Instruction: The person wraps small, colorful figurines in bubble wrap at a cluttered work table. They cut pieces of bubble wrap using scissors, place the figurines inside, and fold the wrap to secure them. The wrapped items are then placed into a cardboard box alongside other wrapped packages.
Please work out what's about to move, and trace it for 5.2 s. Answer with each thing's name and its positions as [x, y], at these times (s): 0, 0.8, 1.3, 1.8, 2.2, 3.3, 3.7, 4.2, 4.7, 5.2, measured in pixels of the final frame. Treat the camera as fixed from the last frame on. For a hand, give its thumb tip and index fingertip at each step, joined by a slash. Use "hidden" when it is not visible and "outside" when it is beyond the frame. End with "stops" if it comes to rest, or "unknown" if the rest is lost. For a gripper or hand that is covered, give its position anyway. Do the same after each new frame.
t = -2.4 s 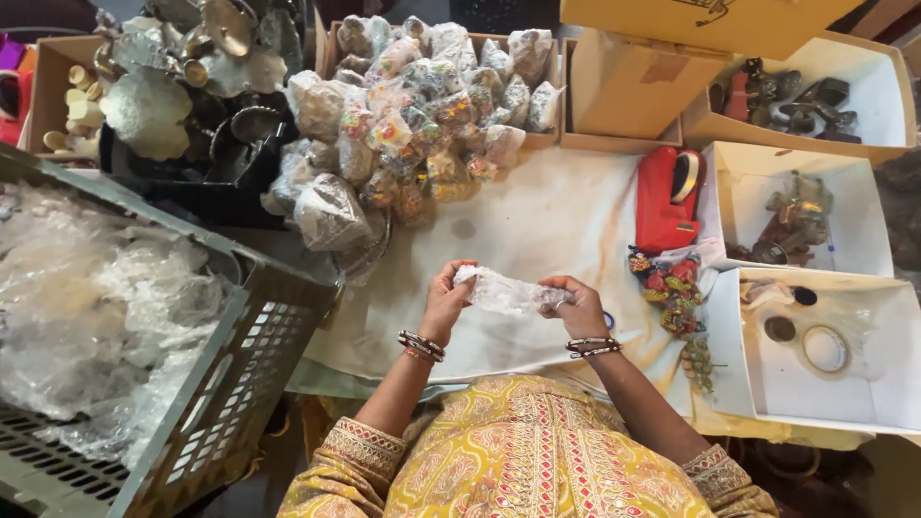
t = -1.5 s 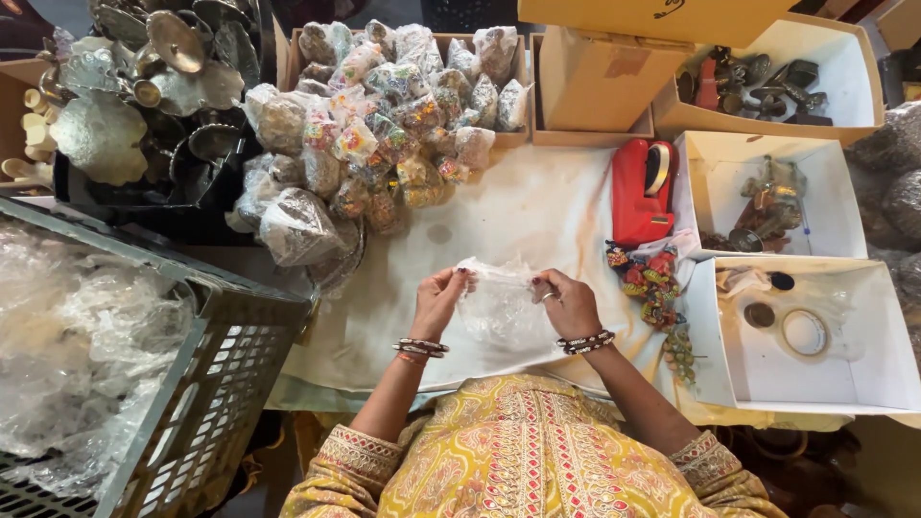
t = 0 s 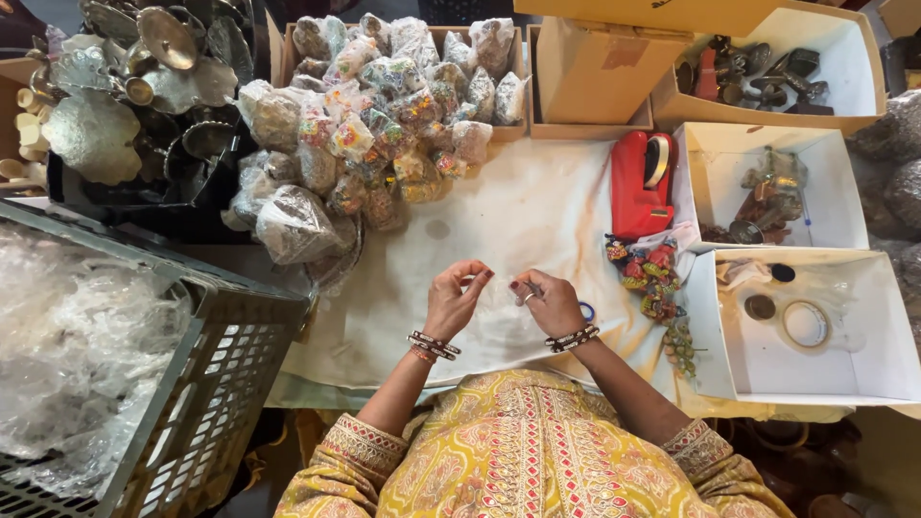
clear bubble wrap piece: [499, 305] [504, 300] [484, 294] [454, 253] [472, 280] [468, 276] [466, 272] [478, 289] [489, 292] [493, 278]
blue-handled scissors: [584, 311] [557, 299] [543, 293] [585, 335] [603, 345] stops
left hand: [488, 272]/[487, 270] [464, 277]/[466, 267] [442, 277]/[448, 276] [480, 281]/[480, 266] [499, 344]/[499, 315] [484, 335]/[486, 313] [485, 334]/[485, 312] [479, 321]/[481, 300] [478, 331]/[484, 314] [489, 339]/[492, 306]
right hand: [514, 285]/[515, 286] [535, 275]/[532, 281] [541, 305]/[543, 285] [583, 343]/[591, 337] [500, 314]/[499, 292] [506, 330]/[500, 292] [506, 329]/[501, 294] [512, 300]/[518, 289] [526, 305]/[527, 307] [511, 301]/[505, 288]

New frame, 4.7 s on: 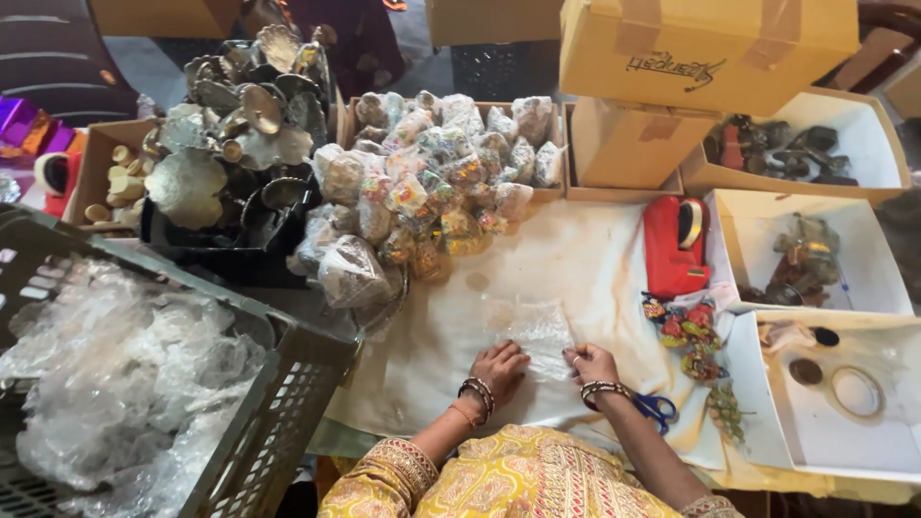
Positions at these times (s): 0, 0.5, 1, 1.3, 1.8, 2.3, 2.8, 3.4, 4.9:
clear bubble wrap piece: [530, 337] [536, 323] [533, 334] [533, 331] [538, 324] [538, 337] [540, 325] [541, 323] [546, 329]
left hand: [520, 375]/[526, 358] [530, 384]/[534, 350] [510, 390]/[511, 362] [512, 381]/[510, 374] [552, 368]/[562, 341] [508, 312]/[510, 283] [541, 375]/[543, 334] stops
right hand: [565, 351]/[565, 353] [556, 346]/[550, 332] [535, 379]/[547, 331] [541, 370]/[547, 332] [537, 390]/[550, 333] [531, 389]/[548, 331] [539, 384]/[556, 327] [536, 347]/[550, 303] [580, 371]/[592, 354]

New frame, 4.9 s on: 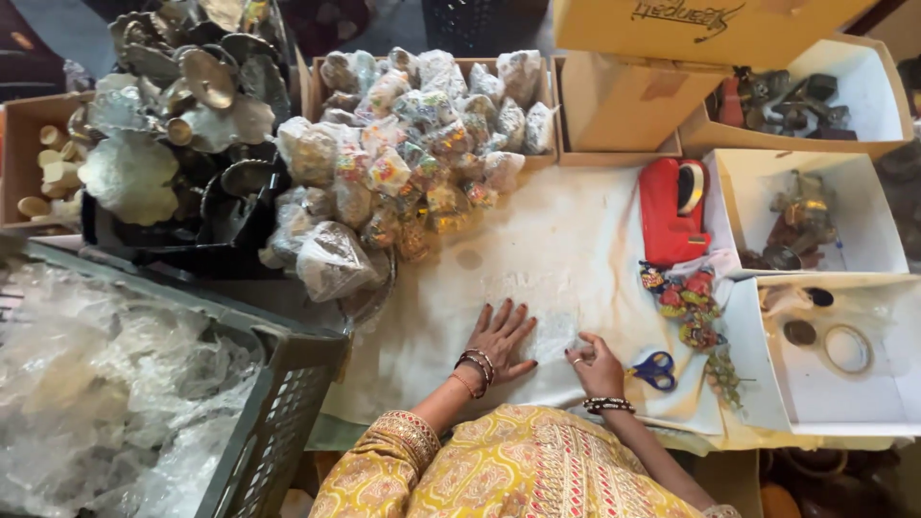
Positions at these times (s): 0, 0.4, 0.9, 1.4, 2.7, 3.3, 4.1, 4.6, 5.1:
clear bubble wrap piece: [535, 312] [526, 313] [522, 313] [524, 310] [518, 313] [510, 326] [471, 325] [488, 360] [498, 354]
blue-handled scissors: [642, 370] [642, 370] [642, 370] [642, 370] [642, 370] [642, 370] [643, 374] [640, 370] [578, 359]
left hand: [530, 364]/[532, 317] [544, 380]/[550, 352] [536, 341]/[536, 340] [536, 336]/[535, 329] [528, 316]/[524, 316] [529, 321]/[528, 315] [457, 268]/[455, 271] [497, 304]/[492, 303] [511, 302]/[504, 299]
right hand: [570, 353]/[582, 334] [558, 350]/[561, 337] [558, 354]/[561, 336] [553, 334]/[560, 331] [540, 331]/[545, 331] [544, 331]/[543, 329] [659, 395]/[658, 380] [644, 396]/[653, 372] [585, 384]/[575, 358]

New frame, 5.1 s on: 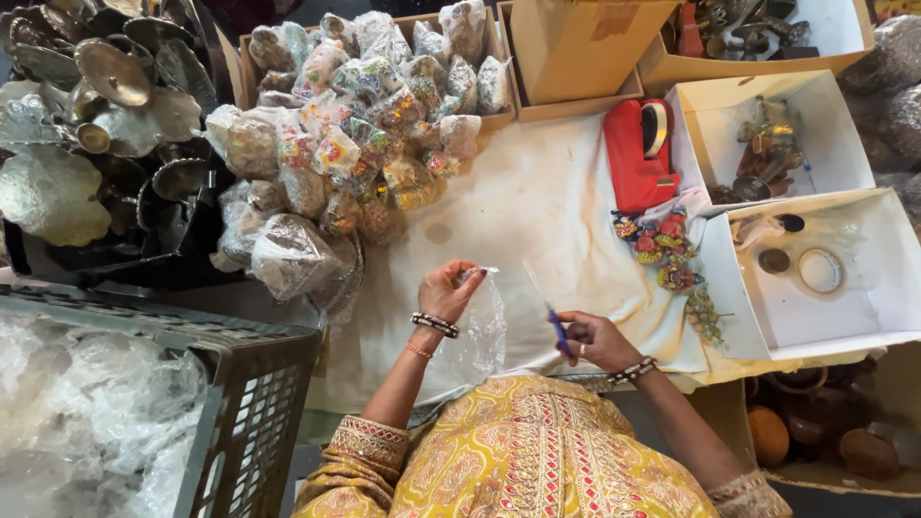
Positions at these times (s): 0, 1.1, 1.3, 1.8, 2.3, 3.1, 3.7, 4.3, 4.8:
clear bubble wrap piece: [473, 325] [498, 326] [498, 326] [498, 327] [435, 287] [523, 337] [556, 305] [507, 273] [503, 300]
blue-handled scissors: [554, 319] [531, 327] [531, 328] [538, 321] [597, 337] [612, 345] stops
left hand: [480, 271]/[474, 269] [499, 298]/[494, 292] [498, 297]/[492, 290] [490, 294]/[486, 288] [403, 242]/[395, 234] [533, 309]/[537, 297] [433, 329]/[445, 329] [447, 330]/[444, 313] [455, 317]/[469, 300]
right hand: [565, 343]/[554, 319] [544, 356]/[532, 330] [542, 354]/[532, 331] [550, 347]/[539, 326] [612, 360]/[615, 334] [552, 323]/[546, 314] [599, 286]/[597, 288] [525, 292]/[504, 284] [500, 349]/[498, 334]

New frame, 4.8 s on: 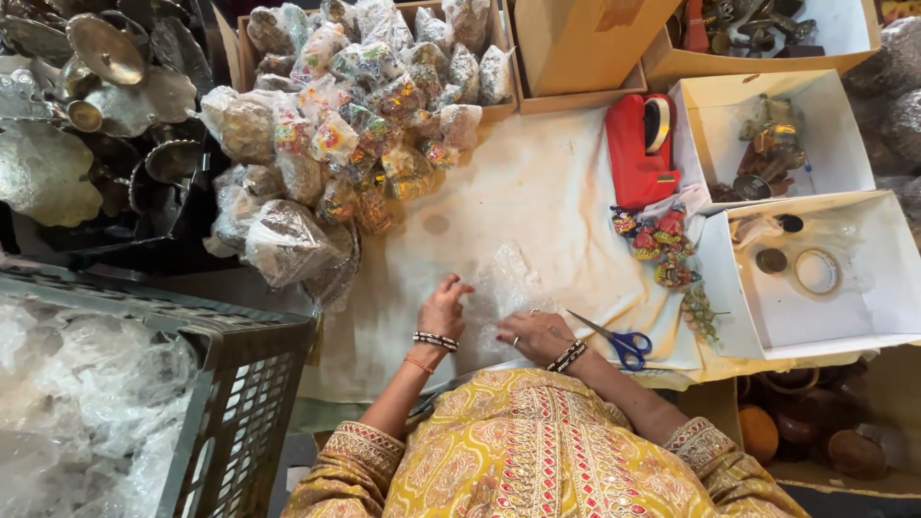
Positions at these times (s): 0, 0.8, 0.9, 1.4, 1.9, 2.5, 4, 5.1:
clear bubble wrap piece: [504, 292] [479, 267] [484, 270] [481, 279] [496, 268] [498, 260] [503, 277] [503, 277]
left hand: [454, 308]/[469, 291] [495, 313]/[495, 274] [490, 308]/[490, 271] [450, 279]/[444, 247] [502, 311]/[499, 275] [501, 320]/[496, 273] [505, 317]/[494, 265] [505, 318]/[494, 266]
right hand: [499, 342]/[498, 326] [502, 320]/[497, 290] [504, 322]/[496, 290] [503, 321]/[497, 289] [517, 317]/[522, 289] [504, 299]/[503, 263] [611, 286]/[616, 275] [610, 229]/[616, 217]

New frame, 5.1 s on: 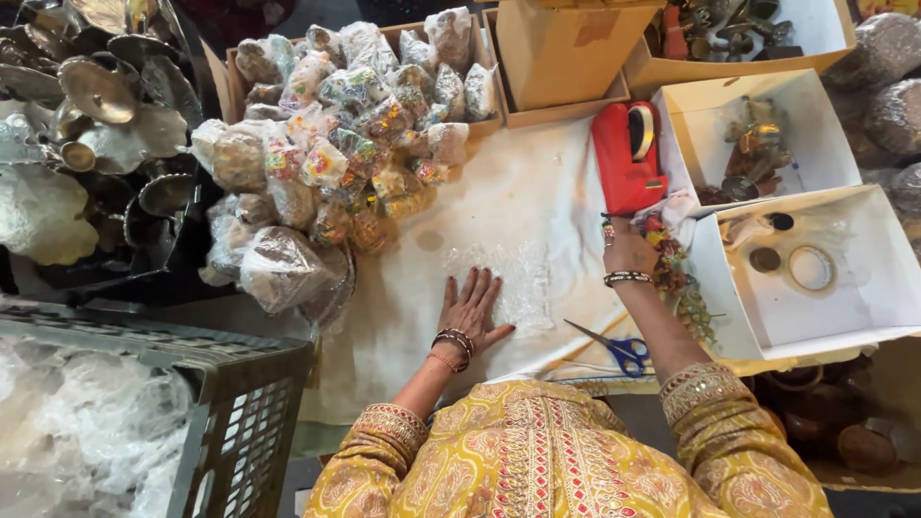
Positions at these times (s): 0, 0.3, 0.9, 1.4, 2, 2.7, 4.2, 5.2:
clear bubble wrap piece: [507, 288] [507, 288] [502, 278] [507, 270] [503, 267] [517, 271] [529, 280] [531, 282]
small colorful figurine: [610, 224] [533, 246] [527, 274] [536, 274] [497, 286] [503, 280] stops
left hand: [510, 328]/[495, 277] [512, 328]/[494, 274] [471, 254]/[470, 246] [512, 305]/[501, 273] [485, 291]/[470, 248] [500, 266]/[496, 262] [510, 295]/[516, 274] [501, 293]/[505, 268]
right hand: [608, 233]/[614, 220] [537, 259]/[540, 247] [530, 294]/[529, 277] [539, 292]/[538, 273] [513, 291]/[500, 281] [512, 292]/[499, 286] [535, 314]/[552, 321] [530, 321]/[543, 324]

